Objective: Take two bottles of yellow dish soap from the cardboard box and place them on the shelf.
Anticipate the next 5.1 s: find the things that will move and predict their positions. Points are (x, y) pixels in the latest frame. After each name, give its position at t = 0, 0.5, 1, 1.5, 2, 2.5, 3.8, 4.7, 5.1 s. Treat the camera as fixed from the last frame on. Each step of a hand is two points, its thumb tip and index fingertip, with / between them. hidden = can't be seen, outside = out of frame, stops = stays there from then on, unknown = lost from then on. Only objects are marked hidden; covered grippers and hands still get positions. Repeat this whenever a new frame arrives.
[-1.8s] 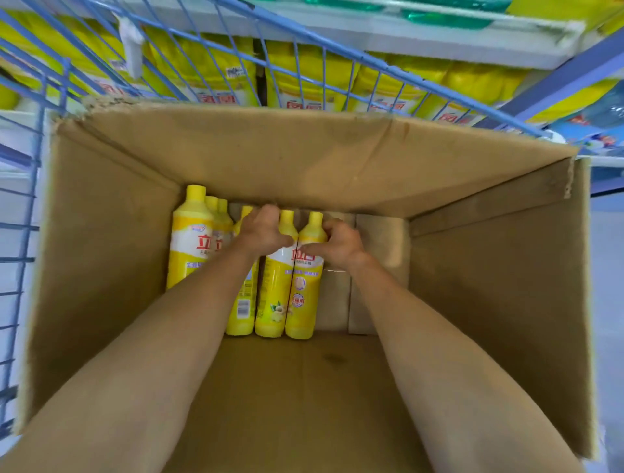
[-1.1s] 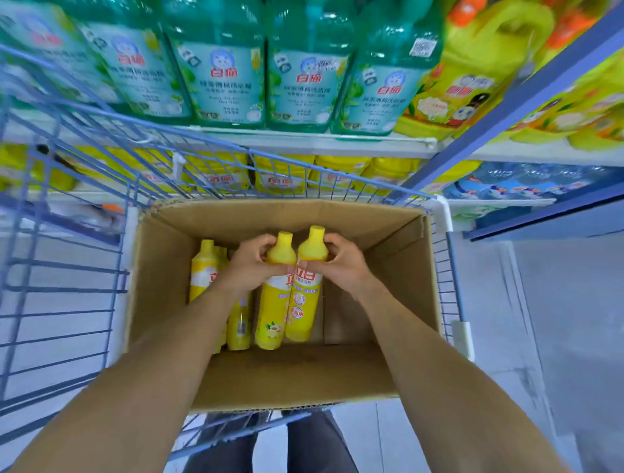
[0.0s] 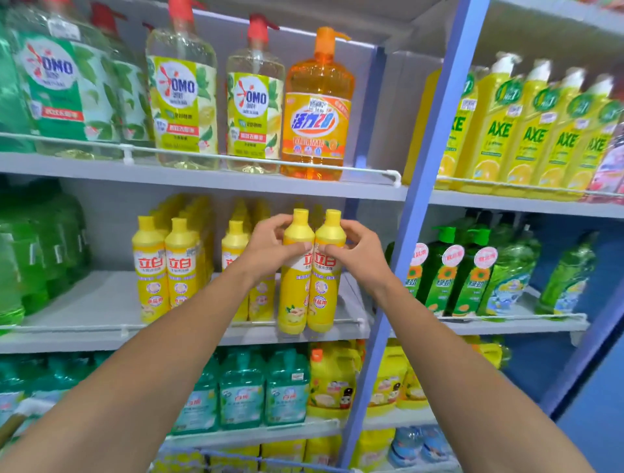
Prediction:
yellow dish soap bottle: (295, 273) (310, 269) (309, 269) (309, 269) (308, 270) (307, 259) (298, 244) stops
yellow dish soap bottle: (326, 272) (331, 269) (330, 270) (329, 272) (329, 271) (326, 260) (317, 245) stops
left hand: (309, 248)/(301, 226) (320, 253)/(310, 234) (324, 279)/(304, 264) (318, 293)/(300, 278) (315, 295)/(299, 283) (316, 284)/(298, 276) (306, 279)/(289, 270) (304, 278)/(290, 269) (309, 279)/(298, 272)
right hand: (321, 252)/(330, 230) (326, 255)/(335, 236) (322, 284)/(336, 268) (323, 294)/(331, 275) (315, 305)/(332, 290) (312, 290)/(328, 286) (306, 276)/(317, 269) (305, 275)/(317, 267) (310, 278)/(318, 271)

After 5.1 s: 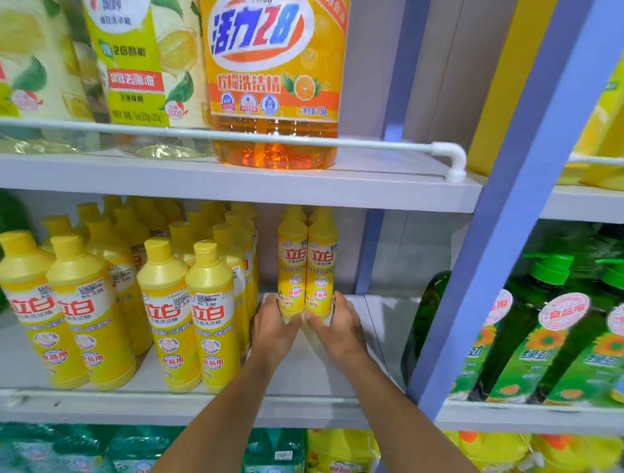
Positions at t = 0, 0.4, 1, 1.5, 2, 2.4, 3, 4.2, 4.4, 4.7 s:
yellow dish soap bottle: (293, 266) (293, 243) stops
yellow dish soap bottle: (321, 267) (322, 245) stops
yellow dish soap bottle: hidden hidden outside outside outside outside outside outside outside (173, 418)
yellow dish soap bottle: hidden hidden outside outside outside outside outside outside outside (250, 410)
left hand: (307, 314)/(292, 301) (308, 391)/(288, 357) outside outside outside outside outside outside outside/(157, 390) (236, 375)/(225, 291)
right hand: (307, 314)/(322, 301) (310, 364)/(333, 326) outside outside outside outside outside outside/(184, 469) (196, 471)/(220, 392) (285, 336)/(296, 275)

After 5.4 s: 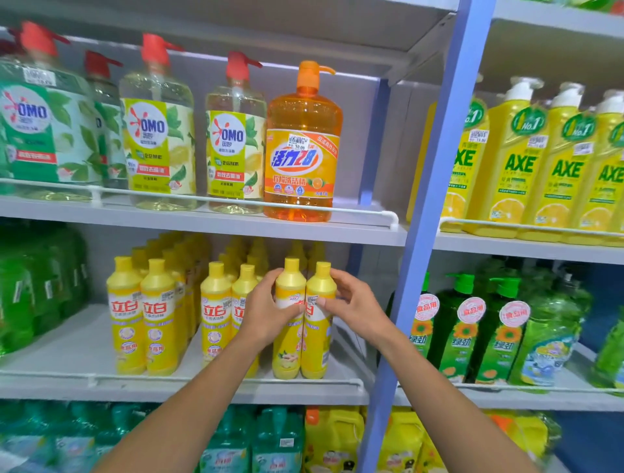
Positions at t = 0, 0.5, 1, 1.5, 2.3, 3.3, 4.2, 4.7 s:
yellow dish soap bottle: (289, 320) (291, 321) (290, 322) (292, 321) (292, 312) (295, 294) (295, 291) (293, 297)
yellow dish soap bottle: (318, 321) (319, 322) (319, 322) (320, 322) (319, 314) (317, 295) stops
left hand: (306, 306)/(290, 272) (308, 326)/(285, 301) (302, 334)/(285, 310) (302, 338)/(289, 318) (302, 345)/(287, 326) (303, 324)/(289, 313) (305, 326)/(289, 316) (294, 397)/(287, 359)
right hand: (319, 303)/(322, 276) (307, 319)/(329, 299) (313, 331)/(324, 312) (313, 342)/(323, 320) (302, 350)/(321, 339) (306, 327)/(322, 320) (303, 327)/(317, 321) (302, 373)/(322, 350)

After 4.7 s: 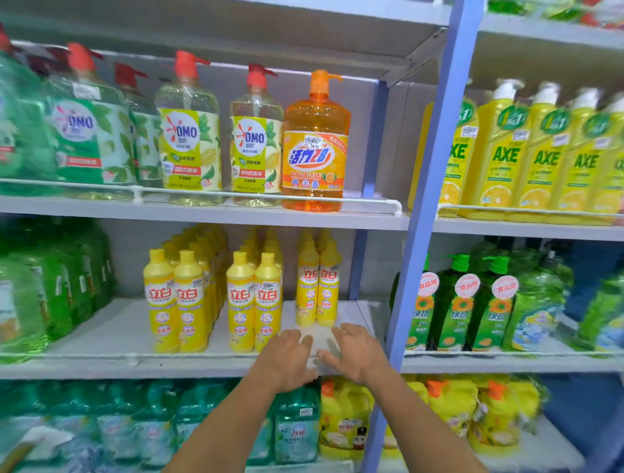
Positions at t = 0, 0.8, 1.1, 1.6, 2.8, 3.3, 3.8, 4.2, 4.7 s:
yellow dish soap bottle: hidden hidden hidden hidden outside outside outside outside (204, 470)
yellow dish soap bottle: hidden outside outside outside outside outside outside outside (255, 437)
left hand: (315, 368)/(306, 337) outside outside outside outside outside outside outside (227, 466)/(217, 430)
right hand: (321, 348)/(336, 329) outside outside outside outside outside outside outside (248, 410)/(276, 389)

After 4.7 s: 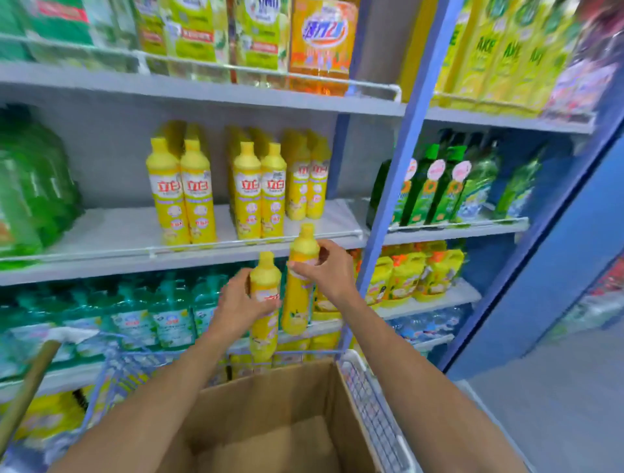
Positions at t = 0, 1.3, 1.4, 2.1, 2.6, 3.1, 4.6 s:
yellow dish soap bottle: (264, 307) (311, 190) (310, 190) (314, 189) (311, 191) (306, 187) (305, 184)
yellow dish soap bottle: (299, 280) (336, 185) (334, 187) (330, 192) (329, 192) (326, 187) (325, 184)
left hand: (282, 302)/(267, 281) (323, 204)/(310, 189) (323, 209)/(308, 193) (322, 211)/(310, 193) (321, 213)/(309, 203) (316, 208)/(302, 202) (312, 208)/(301, 201)
right hand: (291, 263)/(307, 249) (325, 185)/(333, 176) (327, 199)/(331, 183) (321, 218)/(334, 204) (321, 221)/(332, 211) (317, 213)/(329, 207) (317, 208)/(327, 200)

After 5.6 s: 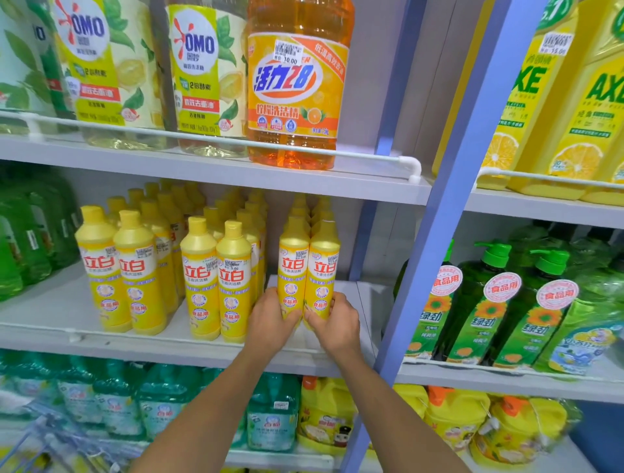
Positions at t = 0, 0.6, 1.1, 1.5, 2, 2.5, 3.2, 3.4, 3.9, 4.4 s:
yellow dish soap bottle: (293, 270) (258, 295) stops
left hand: (299, 314)/(285, 298) (250, 412)/(243, 357) outside/(77, 426) (110, 454)/(112, 389) (120, 408)/(119, 361) (174, 266)/(170, 229) (200, 248)/(203, 213) (199, 249)/(202, 214) (203, 250)/(202, 217) (205, 252)/(203, 218)
right hand: (302, 308)/(323, 301) (273, 403)/(305, 360) outside/(170, 427) (158, 446)/(214, 379) (173, 400)/(219, 354) (192, 261)/(233, 229) (219, 246)/(235, 218) stops

